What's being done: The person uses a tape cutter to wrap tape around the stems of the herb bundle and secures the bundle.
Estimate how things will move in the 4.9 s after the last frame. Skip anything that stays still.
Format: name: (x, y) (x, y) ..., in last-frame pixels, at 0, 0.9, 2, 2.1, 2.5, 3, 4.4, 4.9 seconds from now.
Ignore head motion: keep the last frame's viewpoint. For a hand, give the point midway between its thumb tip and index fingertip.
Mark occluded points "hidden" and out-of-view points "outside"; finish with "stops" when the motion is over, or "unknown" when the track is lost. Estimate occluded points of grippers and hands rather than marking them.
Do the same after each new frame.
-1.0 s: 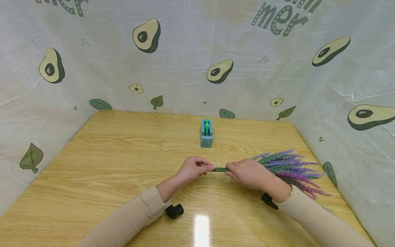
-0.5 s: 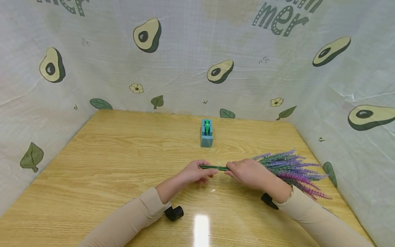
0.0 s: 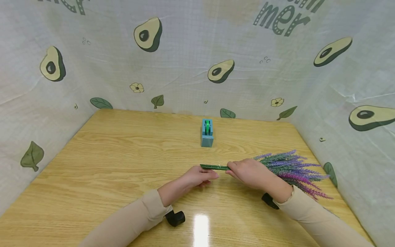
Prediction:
bunch of purple artificial lavender with green stems: (274, 169) (275, 177) (277, 179) (277, 179) (275, 178) (275, 178) (270, 170) (272, 173)
left hand: (219, 179) (211, 185) (215, 181) (214, 180) (211, 177) (210, 170) (208, 177) (208, 174)
right hand: (233, 176) (231, 186) (233, 186) (233, 186) (231, 185) (232, 186) (231, 184) (223, 179)

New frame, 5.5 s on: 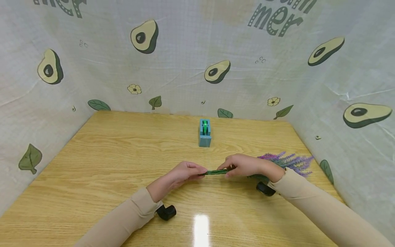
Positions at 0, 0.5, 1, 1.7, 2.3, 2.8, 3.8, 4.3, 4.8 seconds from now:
bunch of purple artificial lavender with green stems: (267, 167) (260, 172) (265, 165) (264, 162) (262, 156) (259, 165) (259, 161) (260, 154) (258, 158)
left hand: (207, 174) (207, 172) (206, 169) (206, 168) (205, 164) (202, 159) (203, 161) (203, 157) (203, 155)
right hand: (222, 176) (225, 176) (223, 171) (225, 172) (223, 167) (218, 163) (220, 164) (218, 160) (218, 161)

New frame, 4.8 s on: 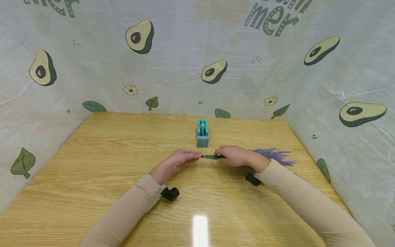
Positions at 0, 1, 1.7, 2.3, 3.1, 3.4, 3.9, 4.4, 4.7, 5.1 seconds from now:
bunch of purple artificial lavender with green stems: (256, 158) (254, 152) (255, 153) (255, 149) (253, 150) (251, 146) stops
left hand: (201, 156) (201, 154) (200, 150) (200, 149) (200, 145) (200, 145) (200, 141) (201, 143) (201, 142) (202, 139)
right hand: (216, 162) (214, 158) (215, 156) (214, 153) (212, 150) (213, 148) (216, 146) (212, 145) stops

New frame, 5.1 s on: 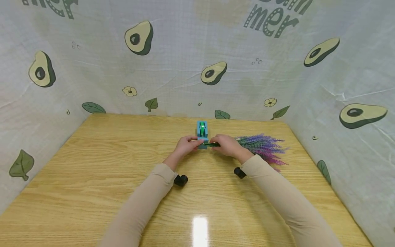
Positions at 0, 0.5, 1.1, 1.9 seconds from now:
bunch of purple artificial lavender with green stems: (249, 146) (248, 145) (251, 147) (246, 162)
left hand: (202, 140) (200, 142) (205, 155) (187, 166)
right hand: (212, 148) (210, 151) (212, 158) (207, 172)

